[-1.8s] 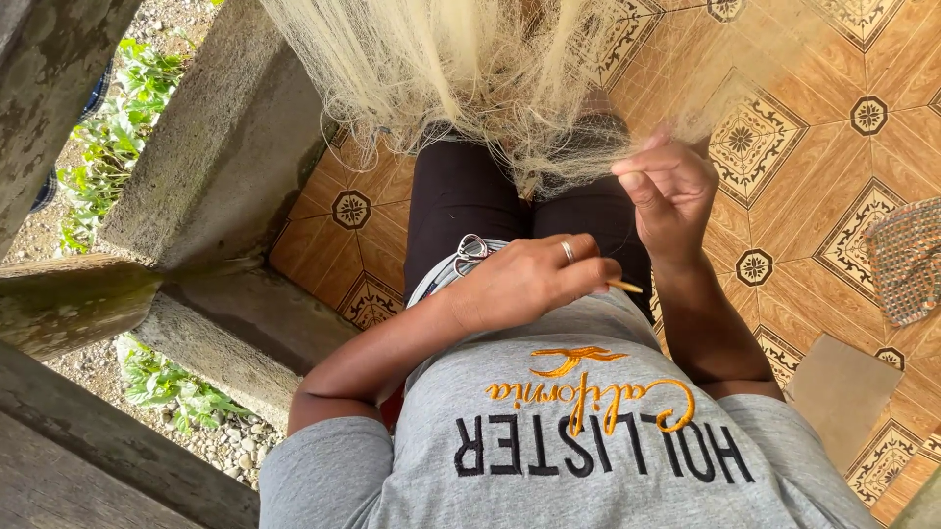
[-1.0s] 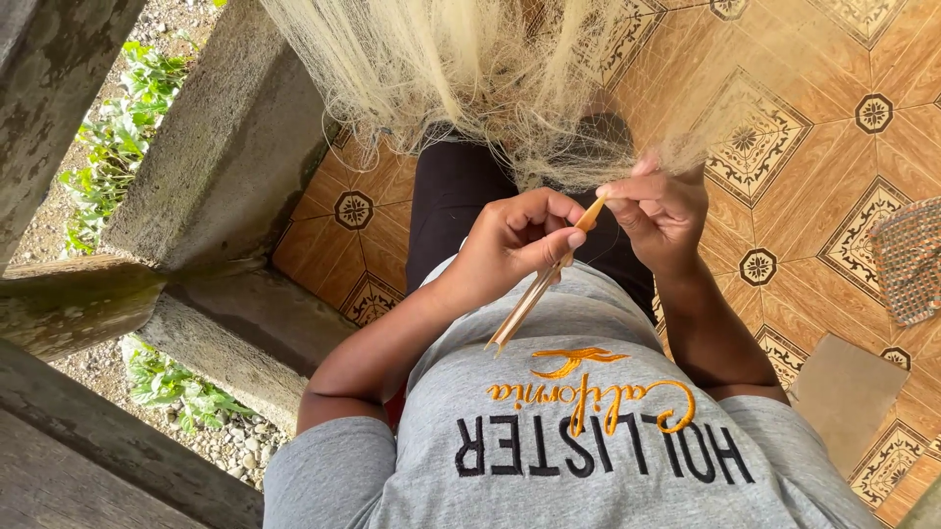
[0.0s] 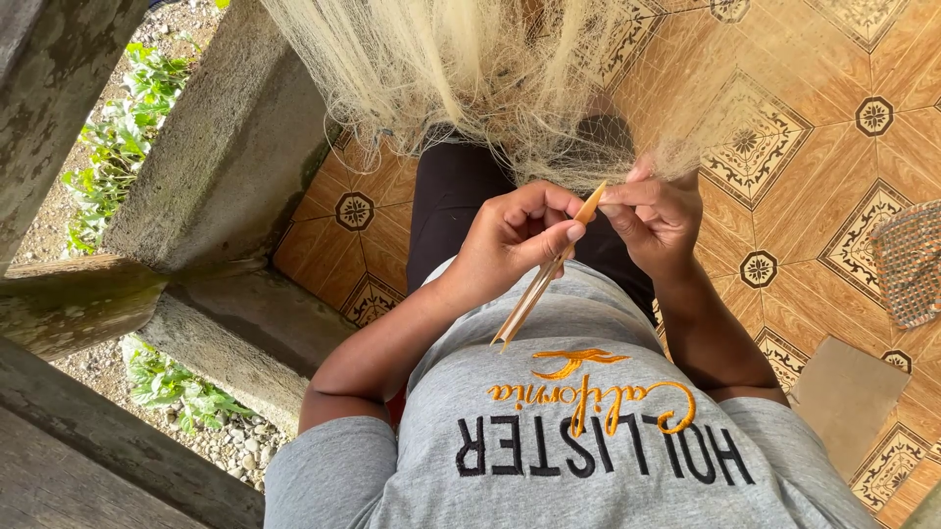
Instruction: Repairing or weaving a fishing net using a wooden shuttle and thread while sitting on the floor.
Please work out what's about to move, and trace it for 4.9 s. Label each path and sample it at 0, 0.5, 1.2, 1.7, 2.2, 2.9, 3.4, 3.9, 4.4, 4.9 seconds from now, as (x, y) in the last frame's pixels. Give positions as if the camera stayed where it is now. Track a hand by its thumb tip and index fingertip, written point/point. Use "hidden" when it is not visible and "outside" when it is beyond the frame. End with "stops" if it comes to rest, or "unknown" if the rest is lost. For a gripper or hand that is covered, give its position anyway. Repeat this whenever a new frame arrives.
orange netting shuttle: (553, 264) (551, 264) (548, 261) (552, 245) (548, 215) (540, 242) (459, 333) (531, 236) (516, 269) (517, 224)
cream nylon fishing net: (494, 76) (493, 76) (492, 78) (489, 79) (492, 78) (499, 38) (495, 40) (499, 38) (500, 45) (500, 46)
left hand: (578, 230)/(581, 218) (576, 229)/(577, 217) (569, 224)/(572, 213) (569, 215)/(568, 192) (564, 186)/(561, 155) (541, 274)/(542, 251) (481, 336)/(503, 331) (570, 243)/(555, 171) (562, 263)/(541, 277) (515, 193)/(534, 219)
right hand: (598, 202)/(605, 201) (594, 200)/(601, 200) (608, 211)/(600, 206) (606, 209)/(598, 203) (590, 198)/(594, 193) (595, 188)/(589, 184) (601, 170)/(596, 167) (602, 176)/(602, 177) (602, 183)/(598, 182) (589, 187)/(580, 183)

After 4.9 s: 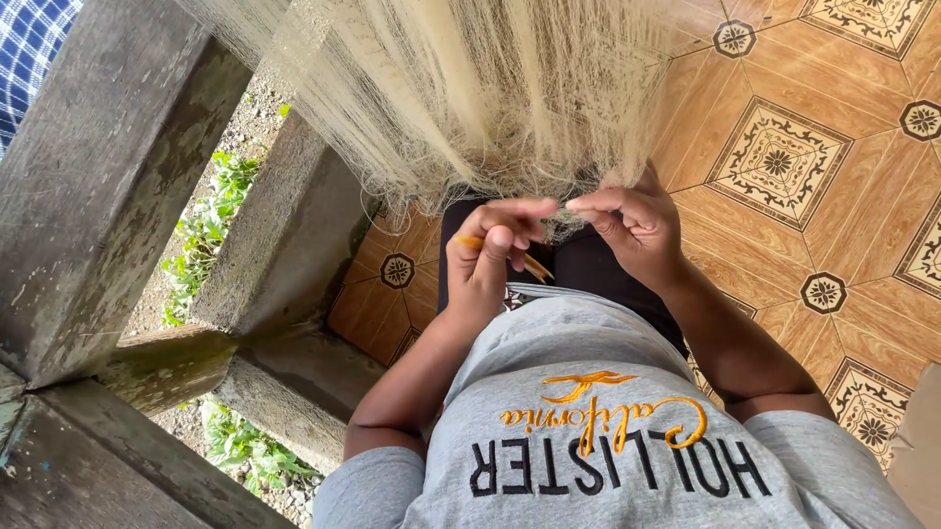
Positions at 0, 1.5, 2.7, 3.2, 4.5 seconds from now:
orange netting shuttle: (509, 254) (529, 259) (564, 306) (492, 266) (545, 239)
cream nylon fishing net: (478, 103) (481, 102) (477, 118) (474, 133) (496, 107)
left hand: (501, 227)/(525, 248) (559, 241)/(556, 260) (599, 310)/(600, 293) (472, 255)/(496, 204) (480, 297)/(493, 288)
right hand: (579, 213)/(571, 211) (582, 224)/(587, 223) (567, 256)/(559, 245) (617, 201)/(613, 206) (592, 234)/(589, 232)

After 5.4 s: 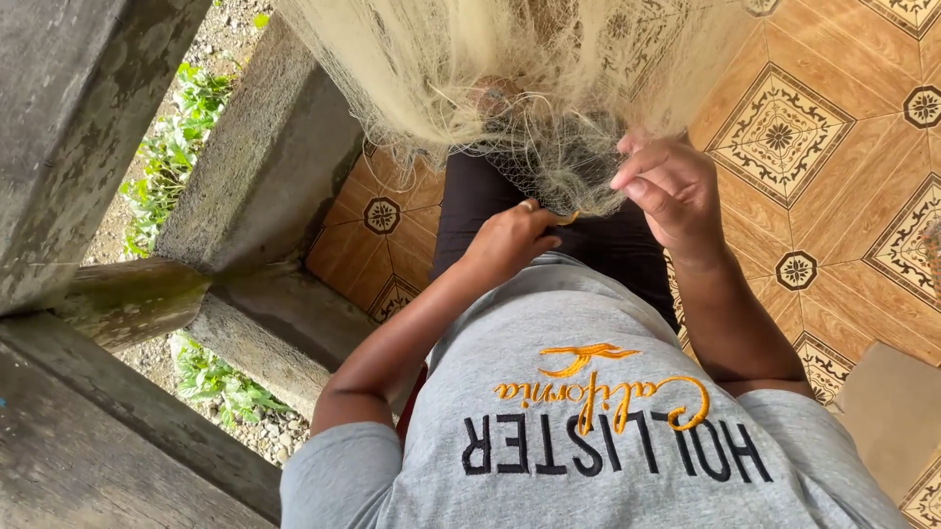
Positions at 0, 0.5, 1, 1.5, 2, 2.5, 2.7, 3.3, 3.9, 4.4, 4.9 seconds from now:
orange netting shuttle: (560, 220) (552, 231) (498, 179) (480, 137) (491, 130) (421, 133) (419, 128) (421, 132) (427, 120) (422, 116) (428, 126)
cream nylon fishing net: (507, 82) (512, 72) (509, 69) (510, 62) (505, 58) (487, 66) (480, 67) (479, 66) (480, 66) (474, 76) (479, 79)
left hand: (554, 243)/(549, 225) (558, 233)/(550, 223) (546, 186)/(524, 136) (510, 135)/(516, 142) (530, 136)/(532, 135) (453, 122)/(463, 123) (452, 123)/(464, 122) (467, 128)/(472, 133) (476, 119)/(476, 123) (473, 110)/(474, 114) (474, 122)/(474, 123)
right hand: (627, 183)/(619, 185) (646, 172)/(638, 164) (636, 181)/(631, 167) (656, 149)/(651, 104) (652, 152)/(635, 146) (675, 103)/(649, 103) (668, 96)/(647, 92) (636, 123)/(648, 76) (627, 154)/(650, 149) (639, 138)/(709, 84) (636, 139)/(655, 146)

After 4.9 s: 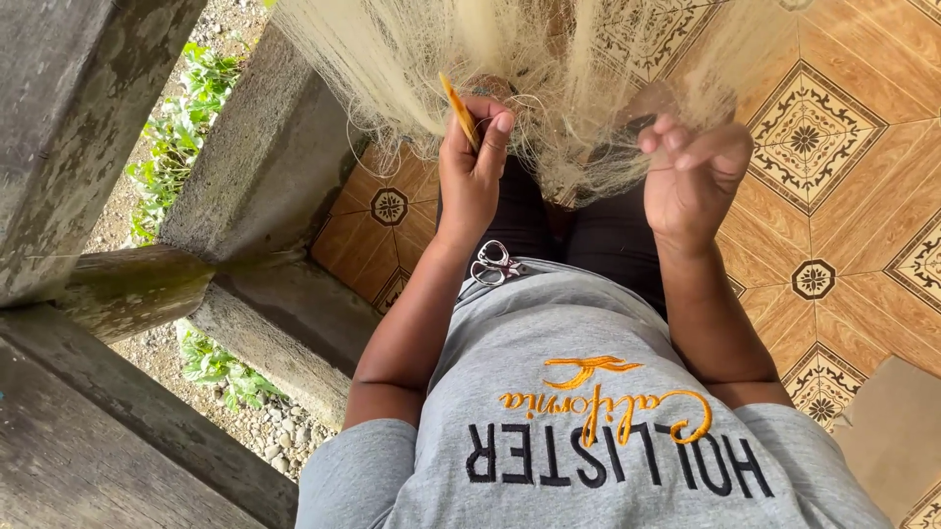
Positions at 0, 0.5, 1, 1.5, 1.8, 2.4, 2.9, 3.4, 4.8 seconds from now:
orange netting shuttle: (468, 125) (480, 144) (479, 146) (493, 159) (489, 157) (459, 138) (456, 138) (456, 139) (462, 201)
left hand: (507, 118)/(506, 119) (518, 140)/(522, 144) (518, 140)/(522, 145) (533, 155)/(537, 159) (530, 155)/(531, 159) (495, 128)/(499, 133) (494, 128)/(498, 133) (495, 133)/(495, 134) (488, 188)/(514, 198)
right hand: (676, 142)/(696, 151) (596, 148)/(611, 135) (607, 134)/(609, 132) (604, 134)/(617, 131) (609, 130)/(614, 127) (625, 162)/(626, 160) (629, 160)/(632, 157) (657, 171)/(650, 165) (637, 155)/(639, 161)

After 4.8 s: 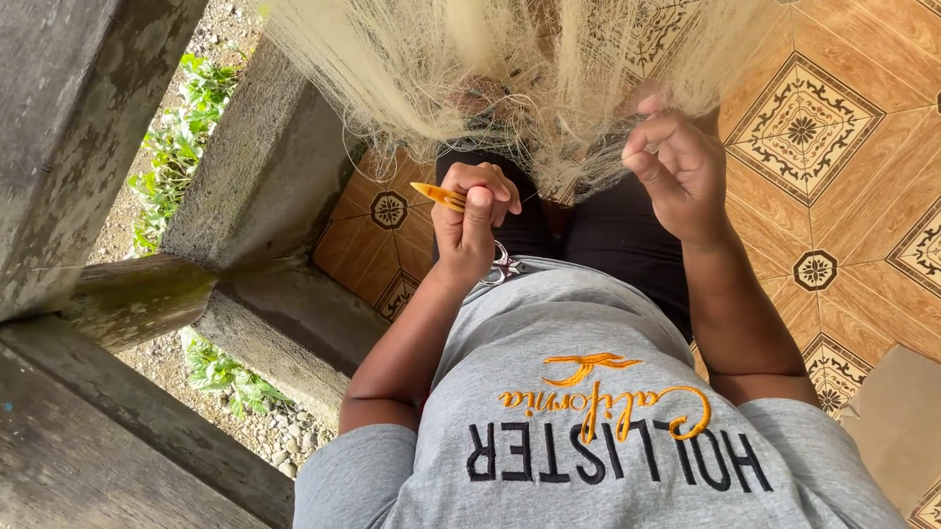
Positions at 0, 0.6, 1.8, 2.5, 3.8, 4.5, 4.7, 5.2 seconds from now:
orange netting shuttle: (454, 201) (477, 197) (498, 185) (527, 194) (527, 146) (442, 179) (431, 183) (431, 201)
cream nylon fishing net: (507, 76) (498, 80) (498, 79) (498, 82) (519, 76) (507, 85) (500, 87) (492, 91)
left hand: (479, 188)/(505, 198) (503, 182)/(522, 196) (535, 179)/(545, 168) (558, 186)/(544, 186) (569, 154)/(575, 162) (466, 168)/(473, 177) (452, 171)/(462, 178) (455, 184)/(458, 189)
right hand: (626, 152)/(629, 157) (602, 172)/(602, 168) (600, 156)/(585, 148) (601, 159)/(619, 171) (663, 149)/(674, 161) (614, 155)/(621, 161) (605, 160)/(607, 169) (585, 156)/(594, 161)

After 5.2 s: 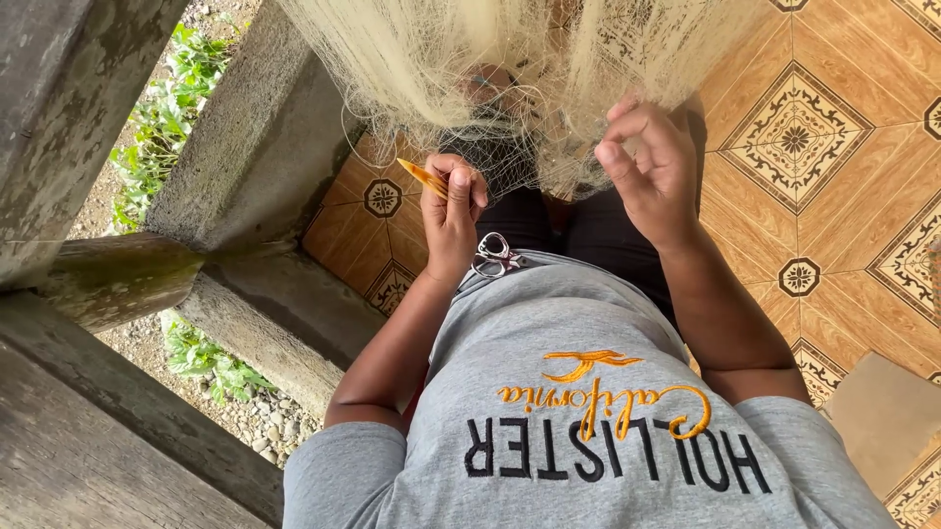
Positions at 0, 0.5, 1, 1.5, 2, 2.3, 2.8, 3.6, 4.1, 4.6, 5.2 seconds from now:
orange netting shuttle: (438, 187) (445, 193) (452, 195) (462, 193) (464, 162) (464, 156) (463, 147) (466, 157) (461, 164) (469, 174) (454, 188)
cream nylon fishing net: (507, 73) (496, 71) (483, 71) (499, 65) (522, 57) (519, 45) (513, 41) (505, 49) (499, 48) (493, 39) (468, 44)
left hand: (463, 170)/(466, 175) (472, 177)/(474, 184) (480, 181)/(484, 188) (491, 177)/(493, 186) (488, 144)/(501, 156) (489, 141)/(503, 153) (490, 134)/(502, 146) (494, 142)/(506, 155) (490, 151)/(502, 163) (497, 159)/(507, 171) (477, 169)/(490, 181)
right hand: (601, 146)/(609, 152) (580, 123)/(597, 131) (561, 143)/(560, 141) (596, 119)/(632, 104) (663, 115)/(674, 107) (688, 98)/(765, 84) (705, 127)/(782, 87) (619, 145)/(581, 117) (573, 138)/(567, 106) (570, 118)/(551, 76) (568, 197)/(568, 197)

